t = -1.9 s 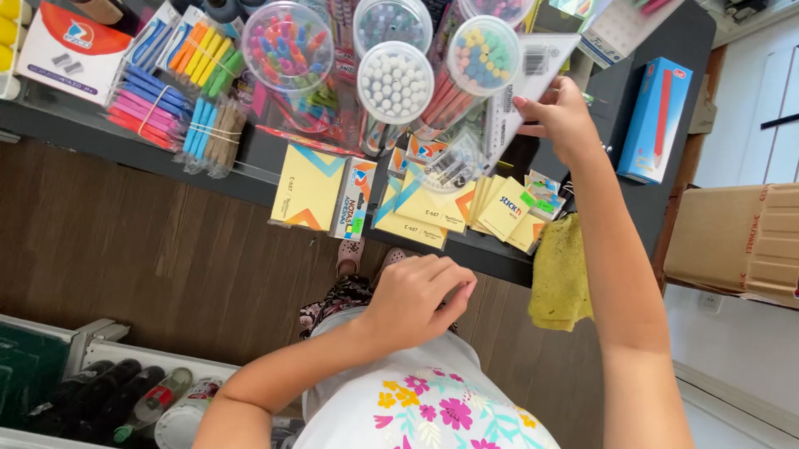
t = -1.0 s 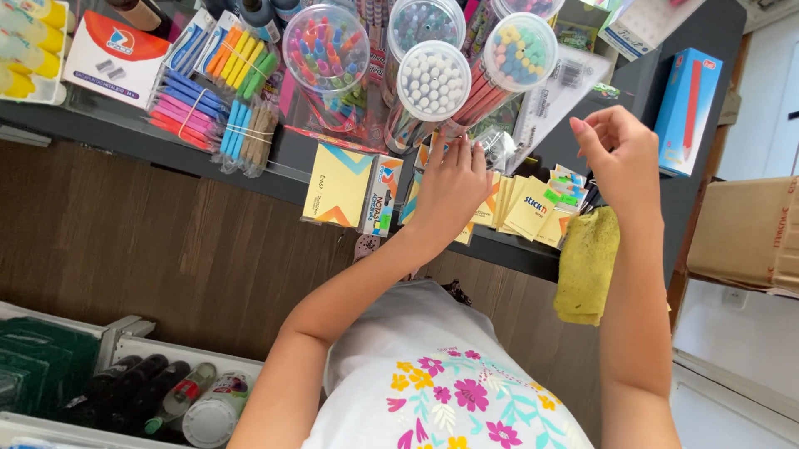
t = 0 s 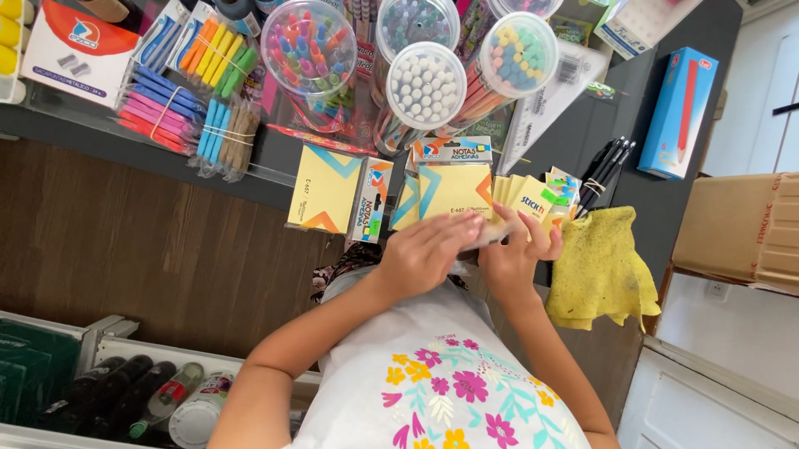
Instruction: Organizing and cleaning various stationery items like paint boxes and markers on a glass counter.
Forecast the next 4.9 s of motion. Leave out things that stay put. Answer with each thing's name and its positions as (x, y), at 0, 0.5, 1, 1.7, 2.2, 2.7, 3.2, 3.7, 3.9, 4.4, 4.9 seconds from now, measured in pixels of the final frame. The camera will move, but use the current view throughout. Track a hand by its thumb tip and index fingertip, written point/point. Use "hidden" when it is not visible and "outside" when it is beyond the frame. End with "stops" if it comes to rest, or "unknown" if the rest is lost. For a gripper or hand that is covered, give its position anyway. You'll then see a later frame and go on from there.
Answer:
clear protractor in plastic sleeve: (487, 232) (440, 249) (436, 256) (489, 267) (538, 227) (548, 220) (630, 110) (608, 111) (603, 116) stops
left hand: (468, 242)/(483, 230) (411, 274)/(429, 261) (435, 280)/(409, 267) (465, 259)/(461, 264) (507, 234)/(525, 208) (527, 211)/(538, 212) (548, 225)/(550, 178) (509, 251)/(521, 242) (490, 251)/(504, 252) (422, 237)/(433, 236) (413, 216)/(421, 215)
right hand: (482, 221)/(483, 223) (486, 220)/(476, 238) (486, 221)/(484, 244) (526, 293)/(505, 266) (538, 227)/(561, 236) (547, 227)/(551, 233) (638, 105)/(640, 113) (607, 109)/(655, 75) (631, 17)/outside outside outside

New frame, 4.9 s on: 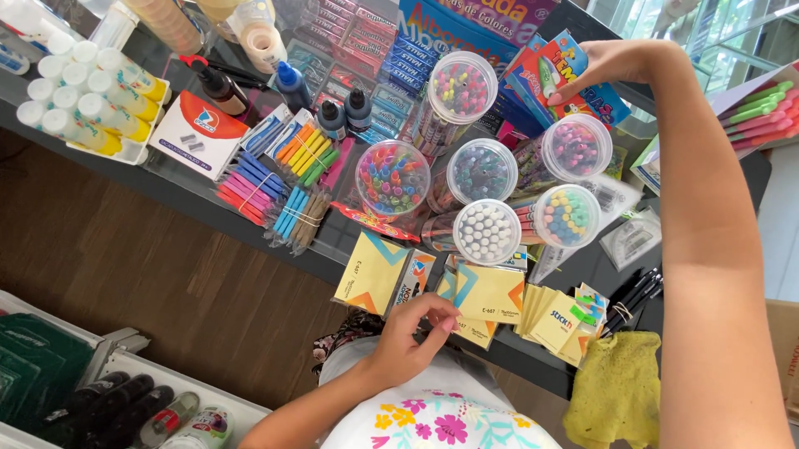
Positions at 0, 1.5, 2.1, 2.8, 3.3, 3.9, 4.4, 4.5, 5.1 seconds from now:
yellow cleaning cloth: (617, 389) (617, 389) (617, 389) (645, 406) (612, 440) (346, 334) (152, 257) (146, 250) (134, 230)
dark brown spray bottle: (222, 89) (222, 89) (222, 89) (222, 89) (222, 89) (222, 89) (248, 92) (229, 87) (201, 292)
blue and red tempera paint box: (549, 76) (739, 210) (519, 335) (504, 307) (507, 319) stops
left hand: (452, 319)/(459, 319) (476, 374)/(500, 360) (493, 340)/(483, 274) (481, 311)/(459, 277) outside/(579, 391) (323, 312)/(357, 292) (134, 233)/(186, 218) (122, 218)/(181, 206) (134, 213)/(220, 204)
right hand: (552, 102)/(553, 75) (757, 172)/(744, 166) (672, 347)/(670, 333) (660, 384)/(664, 380) (633, 437)/(635, 414) (400, 342)/(411, 319) (234, 117)/(260, 88) (205, 97)/(229, 69) (200, 278)/(202, 253)

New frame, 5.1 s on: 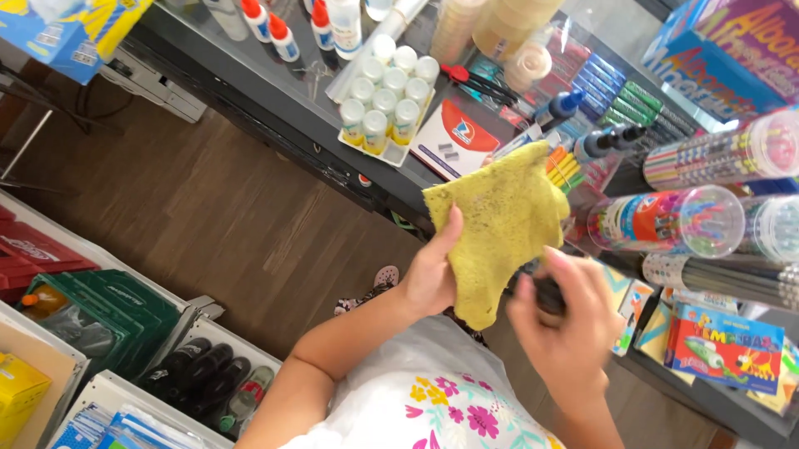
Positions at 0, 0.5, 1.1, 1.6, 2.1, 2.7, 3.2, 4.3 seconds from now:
yellow cleaning cloth: (499, 228) (517, 235) (390, 200) (374, 226) (490, 330) (767, 403) (790, 399) outside
dark brown spray bottle: (544, 293) (542, 286) (583, 149) (511, 109) (496, 104) stops
blue and red tempera paint box: (725, 348) (725, 348) (725, 348) (725, 348) (725, 348) (726, 334) (717, 337) (684, 371)
left hand: (458, 208)/(512, 207) (473, 216)/(513, 177) (308, 202)/(358, 162) (323, 220)/(359, 197) (467, 321)/(482, 309) (720, 381)/(695, 312) (718, 364)/(681, 307) (714, 364)/(711, 344)
right hand: (525, 278)/(544, 256) (520, 275)/(549, 248) (540, 155)/(585, 109) (475, 123)/(514, 93) (482, 366)/(497, 276) (781, 402)/(785, 388) (790, 392)/(797, 376) (723, 428)/(782, 397)

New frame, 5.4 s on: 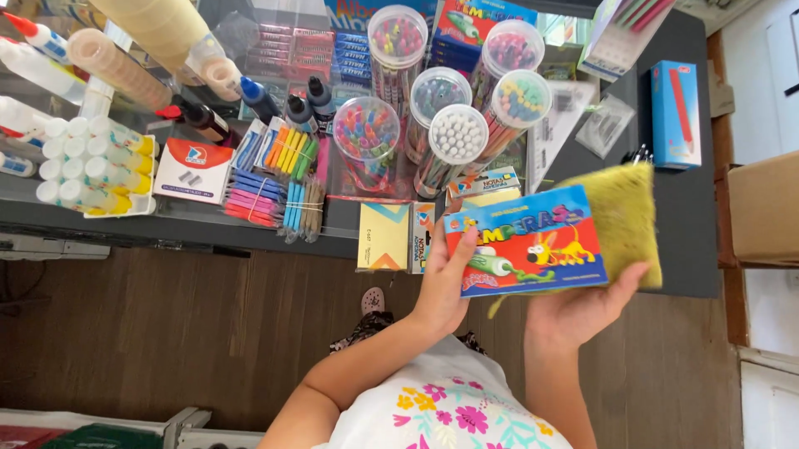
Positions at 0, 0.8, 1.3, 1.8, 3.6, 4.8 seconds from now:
yellow cleaning cloth: (618, 218) (509, 329) (628, 282) (585, 367) (565, 56) (767, 74)
blue and red tempera paint box: (524, 242) (522, 256) (515, 273) (514, 272) (699, 219) (699, 219)
blue and red tempera paint box: (481, 21) hidden hidden hidden (473, 32) (674, 37)
left hand: (476, 230)/(468, 204) (477, 246)/(476, 237) (477, 253)/(486, 242) (475, 249)/(484, 232) (550, 267)/(562, 269) (541, 265)/(564, 274)
right hand: (650, 261)/(625, 219) (534, 284)/(544, 265) (552, 283)/(570, 243) (622, 373)/(588, 299) (516, 43)/(535, 22) (759, 10)/(757, 7)

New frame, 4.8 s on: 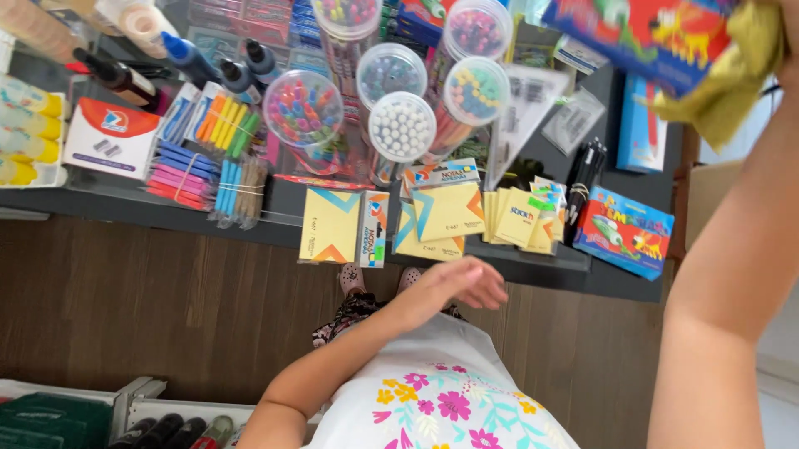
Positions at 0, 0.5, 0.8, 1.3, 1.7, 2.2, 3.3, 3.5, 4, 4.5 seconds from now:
yellow cleaning cloth: (724, 85) (678, 278) (702, 321) (599, 279) (595, 261) (613, 305) (587, 348) (596, 345) (666, 304) (662, 292)
blue and red tempera paint box: (643, 34) (550, 275) (534, 268) (507, 280) (508, 266) (532, 248) (536, 276) (552, 285) (633, 234) (622, 228)
left hand: (479, 269)/(502, 278) (505, 260)/(509, 243) (490, 265)/(497, 250) (467, 261)/(487, 250) (447, 267)/(468, 246) (465, 258)/(478, 234) (495, 249)/(500, 243) (524, 270)/(525, 259) (535, 305)/(544, 304) (537, 319)/(545, 321)
right hand: (725, 15)/(724, 10) (656, 250)/(669, 232) (658, 347)/(725, 332) (504, 295)/(529, 249) (515, 296)/(527, 249) (556, 331)/(601, 320) (601, 330)/(601, 287) (574, 312)/(607, 303) (660, 254)/(671, 264) (644, 247)/(664, 270)

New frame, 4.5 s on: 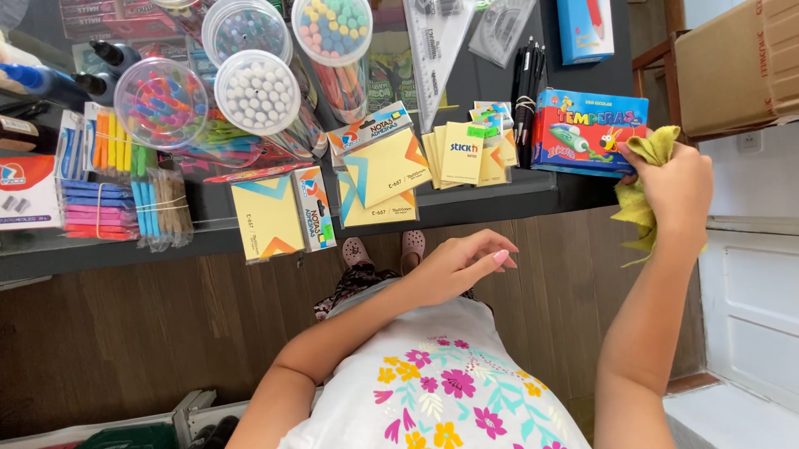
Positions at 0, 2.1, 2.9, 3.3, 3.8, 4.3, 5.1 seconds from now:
yellow cleaning cloth: (644, 187) (630, 83) (702, 198) (533, 208) (602, 243) (513, 273) (565, 287)
blue and red tempera paint box: hidden (536, 92) (483, 213) (474, 221) (507, 210) (526, 200) (500, 231)
left hand: (501, 256)/(515, 255) (369, 189)/(453, 168) (437, 212)/(445, 195) (431, 206)/(453, 195) (448, 236)/(454, 221) (460, 217)/(451, 201) (468, 210)/(463, 184)
right hand: (616, 144)/(644, 162) (596, 164)/(578, 14) (699, 225)/(755, 223) (494, 246)/(502, 193) (574, 260)/(590, 235) (507, 240)/(519, 197) (523, 264)/(546, 235)

